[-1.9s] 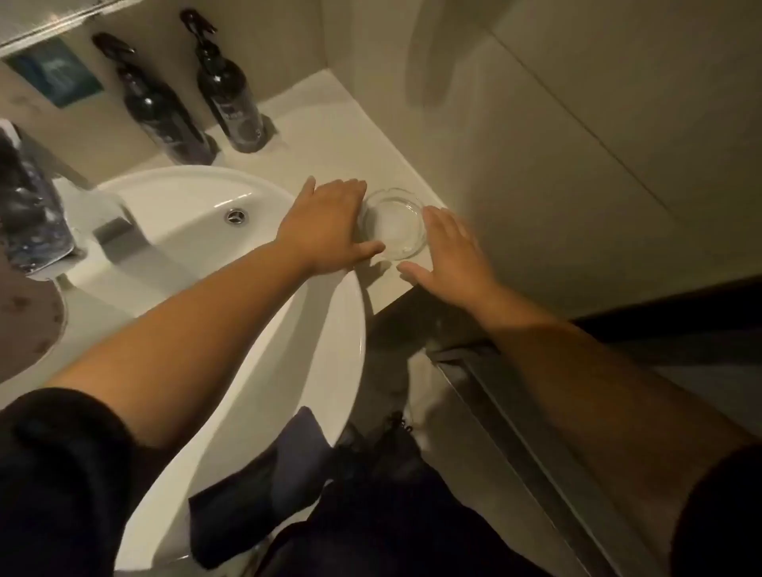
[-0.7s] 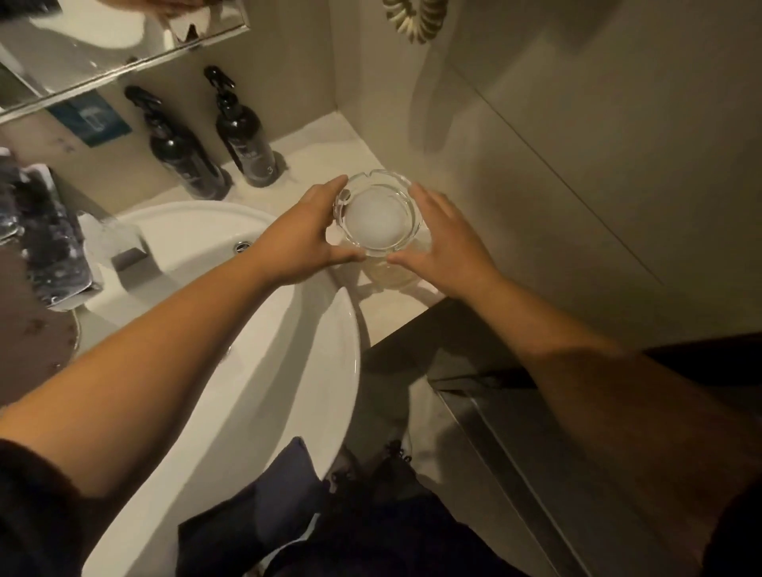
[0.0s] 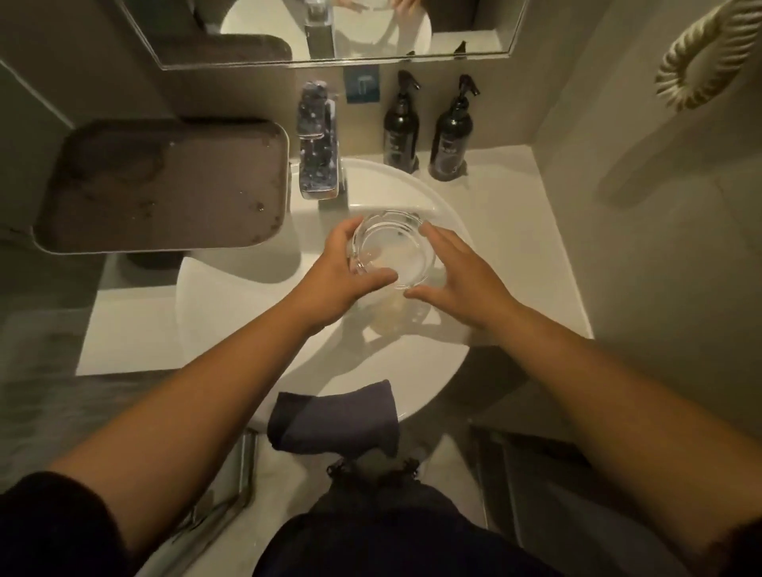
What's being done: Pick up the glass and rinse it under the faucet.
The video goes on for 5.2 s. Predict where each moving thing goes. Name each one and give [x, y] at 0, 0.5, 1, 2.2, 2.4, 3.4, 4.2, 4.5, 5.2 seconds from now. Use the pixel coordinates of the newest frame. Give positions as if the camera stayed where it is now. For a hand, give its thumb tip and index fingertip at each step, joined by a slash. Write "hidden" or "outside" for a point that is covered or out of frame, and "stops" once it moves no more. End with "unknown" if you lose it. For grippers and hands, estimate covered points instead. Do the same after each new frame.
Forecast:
clear round glass dish: [392, 250] [333, 262] [328, 252] [329, 250] [331, 248] [344, 259] [336, 261] [341, 271] [330, 261]
left hand: [395, 271]/[372, 217] [297, 248]/[306, 245] [292, 236]/[301, 233] [309, 259]/[319, 235] [329, 276]/[336, 264] [325, 259]/[333, 254] [316, 241]/[322, 257] [320, 257]/[323, 279] [308, 226]/[334, 239]
right hand: [402, 292]/[420, 222] [347, 267]/[367, 195] [286, 127]/[297, 96] [350, 249]/[339, 263] [357, 244]/[351, 265] [356, 239]/[344, 242] [349, 237]/[338, 246] [350, 244]/[335, 250] [346, 236]/[348, 233]

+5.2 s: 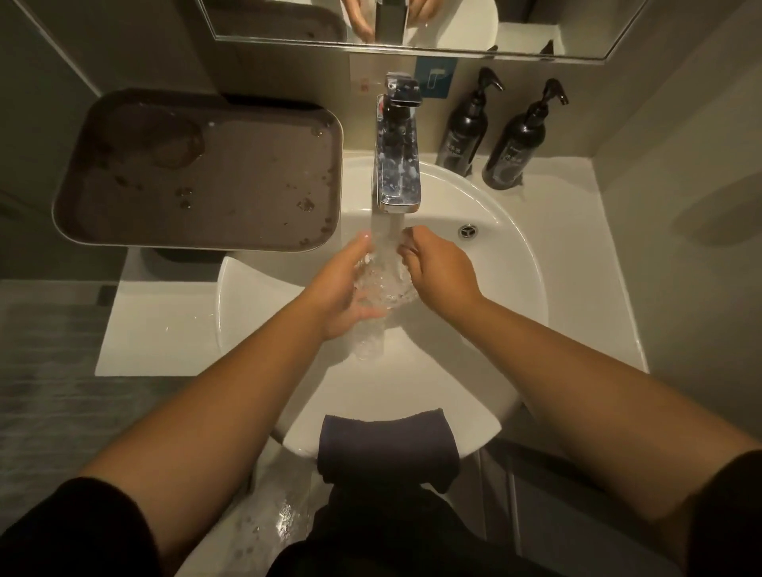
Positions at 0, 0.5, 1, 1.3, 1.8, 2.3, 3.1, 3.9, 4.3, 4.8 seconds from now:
clear round glass dish: [386, 274] [387, 268] [396, 270] [397, 275] [389, 251] [393, 255] [388, 254] [394, 265] [388, 271] [387, 312]
chrome faucet lever: [404, 89] [404, 89] [404, 89] [404, 89] [404, 89] [404, 89] [398, 101] [400, 111] [408, 121] [408, 121]
left hand: [368, 235]/[391, 249] [361, 246]/[363, 236] [350, 234]/[374, 251] [371, 228]/[383, 265] [358, 228]/[376, 242] [383, 241]/[391, 237] [347, 228]/[388, 233] [360, 241]/[375, 263] [350, 244]/[364, 268] [379, 290]/[370, 301]
right hand: [406, 248]/[406, 244] [388, 257]/[381, 235] [421, 235]/[405, 241] [424, 240]/[419, 257] [416, 219]/[403, 225] [418, 234]/[398, 238] [360, 100]/[382, 113] [389, 143]/[391, 137] [419, 146]/[440, 80] [412, 258]/[387, 312]

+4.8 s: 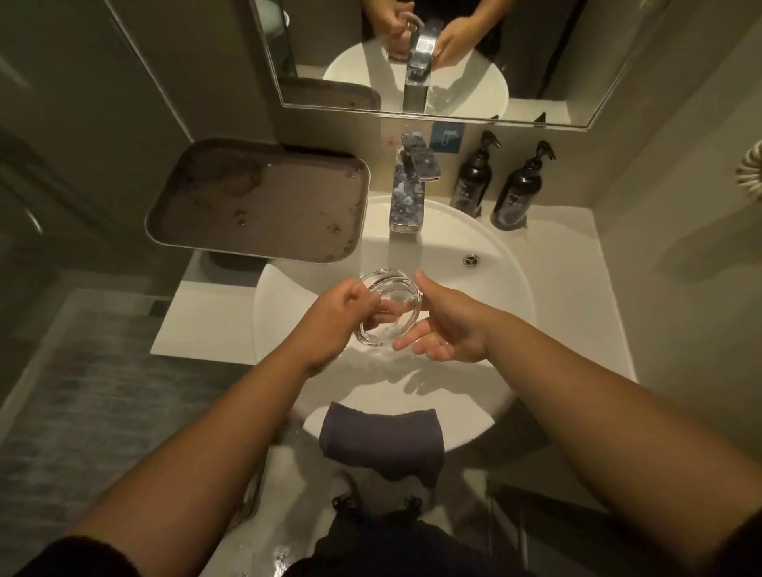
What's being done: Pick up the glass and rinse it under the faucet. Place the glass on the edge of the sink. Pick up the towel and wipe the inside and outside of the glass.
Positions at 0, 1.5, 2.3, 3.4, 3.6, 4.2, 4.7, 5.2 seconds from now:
clear round glass dish: [388, 307] [192, 317] [202, 320] [194, 326] stops
dark folded towel: [382, 440] [382, 440] [382, 440] [382, 440] [371, 437] [360, 434] [355, 433] [288, 383]
left hand: [383, 287]/[377, 300] [159, 317]/[160, 322] [169, 319]/[168, 318] [344, 458]/[344, 412] [360, 486]/[353, 429] [338, 454]/[348, 433] [310, 416]/[318, 397] [195, 372]/[205, 365]
right hand: [414, 270]/[392, 317] [229, 301]/[227, 295] [233, 312]/[232, 304] [377, 452]/[392, 404] [368, 475]/[379, 412] [363, 459]/[364, 441] [341, 446]/[342, 430] [267, 381]/[255, 366]

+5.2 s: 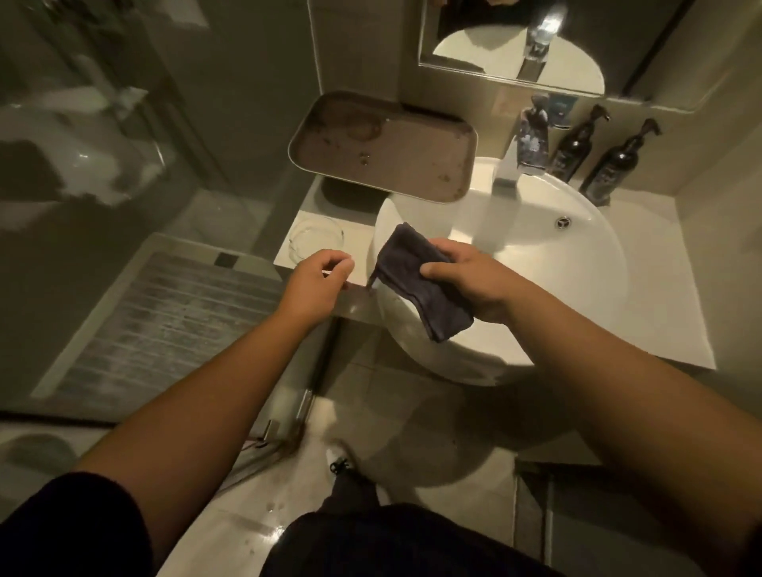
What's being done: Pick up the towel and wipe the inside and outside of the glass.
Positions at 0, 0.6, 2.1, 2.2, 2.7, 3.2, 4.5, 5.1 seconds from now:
dark folded towel: [419, 283] [344, 222] [319, 246] [319, 246] [337, 250] [329, 247] [335, 244] [340, 249]
left hand: [349, 260]/[352, 259] [307, 258]/[283, 241] [314, 258]/[289, 241] [315, 258]/[288, 241] [318, 259]/[289, 242] [316, 260]/[290, 243] [317, 257]/[289, 243] [326, 259]/[302, 220]
right hand: [419, 268]/[406, 257] [340, 207]/[317, 196] [299, 236]/[299, 239] [299, 232]/[302, 233] [320, 243]/[323, 238] [302, 234]/[309, 232] [326, 235]/[329, 235] [320, 247]/[324, 248]

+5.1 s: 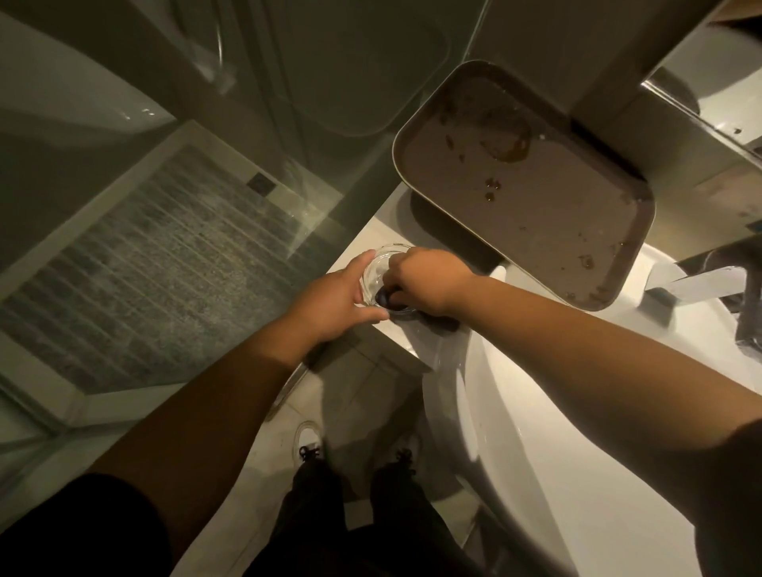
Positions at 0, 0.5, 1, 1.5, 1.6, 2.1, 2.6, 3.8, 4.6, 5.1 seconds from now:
clear round glass dish: [391, 280] [391, 280] [387, 279] [386, 270] [386, 270] [385, 268] [385, 269] [378, 279] [491, 302] [517, 270]
dark folded towel: [411, 303] [407, 302] [397, 298] [400, 293] [398, 294] [398, 295] [396, 295] [489, 336] [567, 294] [607, 281]
left hand: [388, 312]/[375, 243] [374, 297]/[373, 250] [374, 300]/[367, 256] [375, 294]/[360, 247] [376, 292]/[359, 247] [374, 293]/[358, 249] [374, 294]/[359, 251] [346, 269]/[348, 264] [445, 243]/[457, 251] [485, 205]/[488, 212]
right hand: [386, 294]/[390, 292] [388, 294]/[390, 289] [379, 286]/[379, 282] [391, 281]/[389, 273] [382, 284]/[381, 276] [380, 285]/[375, 279] [377, 288]/[374, 278] [489, 299]/[492, 287] [575, 213]/[534, 225] [660, 202]/[616, 149]

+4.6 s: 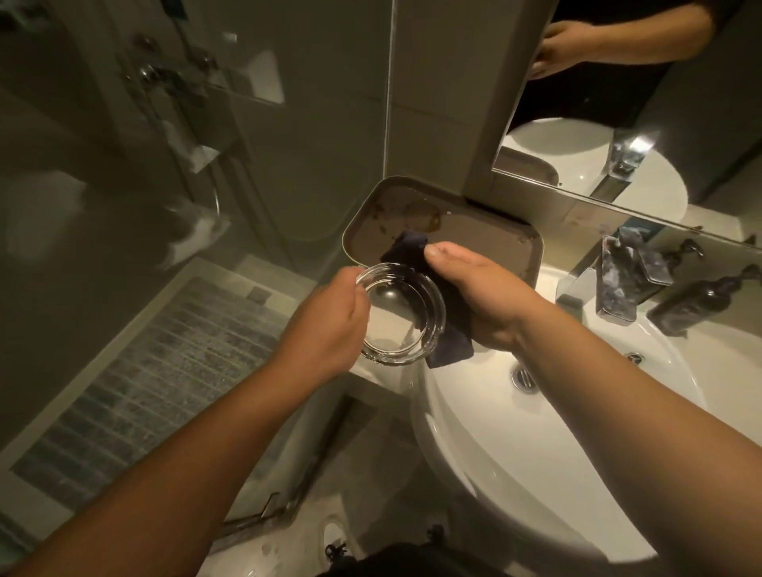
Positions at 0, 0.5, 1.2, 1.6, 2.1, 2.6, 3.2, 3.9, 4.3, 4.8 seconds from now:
clear round glass dish: [396, 313] [402, 289] [439, 292] [430, 262] [446, 290] [432, 257] [457, 283] [441, 249] [457, 266] [441, 242]
dark folded towel: [437, 297] [440, 281] [472, 271] [469, 264] [490, 273] [472, 263] [499, 261] [482, 256] [503, 246] [480, 251]
left hand: [357, 283]/[370, 288] [368, 257]/[379, 262] [409, 251]/[418, 277] [392, 223]/[408, 254] [424, 234]/[433, 263] [388, 218]/[410, 242] [434, 224]/[435, 266] [392, 224]/[415, 241] [440, 208]/[442, 248] [398, 209]/[419, 231]
right hand: [422, 251]/[407, 263] [442, 236]/[419, 218] [459, 253]/[445, 220] [471, 235]/[465, 203] [470, 249]/[448, 224] [477, 236]/[473, 198] [475, 232]/[451, 210] [487, 234]/[483, 197] [478, 214]/[452, 192] [486, 239]/[487, 205]

